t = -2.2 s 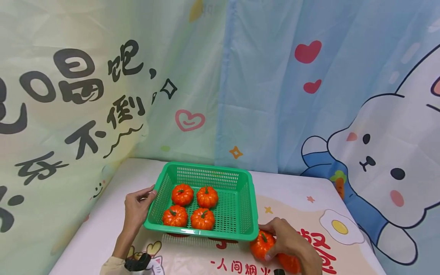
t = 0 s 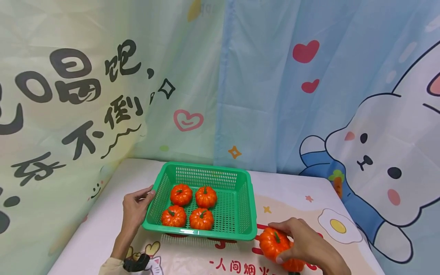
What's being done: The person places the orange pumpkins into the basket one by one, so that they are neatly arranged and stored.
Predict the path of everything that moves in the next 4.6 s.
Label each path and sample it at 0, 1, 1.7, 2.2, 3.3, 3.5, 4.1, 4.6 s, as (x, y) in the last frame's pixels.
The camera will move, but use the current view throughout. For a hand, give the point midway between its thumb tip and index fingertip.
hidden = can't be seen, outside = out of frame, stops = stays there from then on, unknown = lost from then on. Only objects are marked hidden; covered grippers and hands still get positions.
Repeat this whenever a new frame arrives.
small orange pumpkin: (275, 244) (258, 227) (243, 219) (235, 216) (229, 219) stops
right hand: (274, 239) (258, 224) (246, 214) (236, 213) (232, 218) stops

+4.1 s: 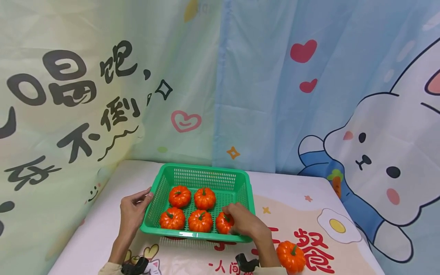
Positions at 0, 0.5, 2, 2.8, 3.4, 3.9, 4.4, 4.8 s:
small orange pumpkin: (291, 257) (291, 257) (291, 257) (291, 257) (292, 258) (292, 258) (291, 255) (289, 246)
right hand: (230, 221) (230, 221) (249, 215) (280, 230) (288, 246) (288, 249) (288, 249) (287, 239)

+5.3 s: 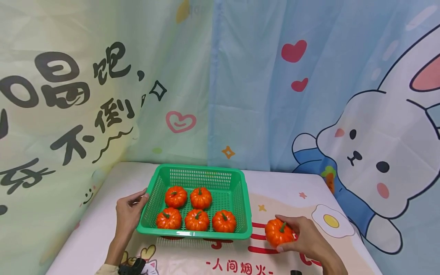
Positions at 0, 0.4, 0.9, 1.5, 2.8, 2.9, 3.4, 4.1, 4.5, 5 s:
small orange pumpkin: (280, 233) (278, 229) (276, 222) (266, 212) (247, 198) (245, 198) (235, 195) (229, 195) (227, 193) (226, 193)
right hand: (277, 228) (276, 224) (275, 217) (266, 208) (248, 195) (246, 194) (236, 192) (230, 193) stops

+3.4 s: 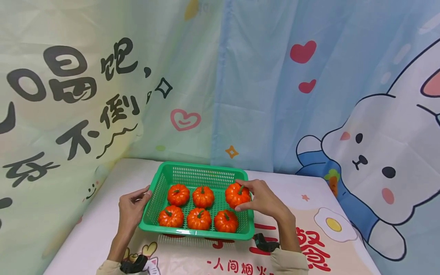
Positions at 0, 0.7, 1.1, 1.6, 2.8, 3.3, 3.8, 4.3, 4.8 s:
small orange pumpkin: (238, 196) (231, 195) (229, 193) (228, 193) (226, 196) (226, 198) stops
right hand: (239, 192) (233, 193) (232, 191) (230, 191) (229, 194) (228, 196) (229, 197) (229, 197) (231, 191)

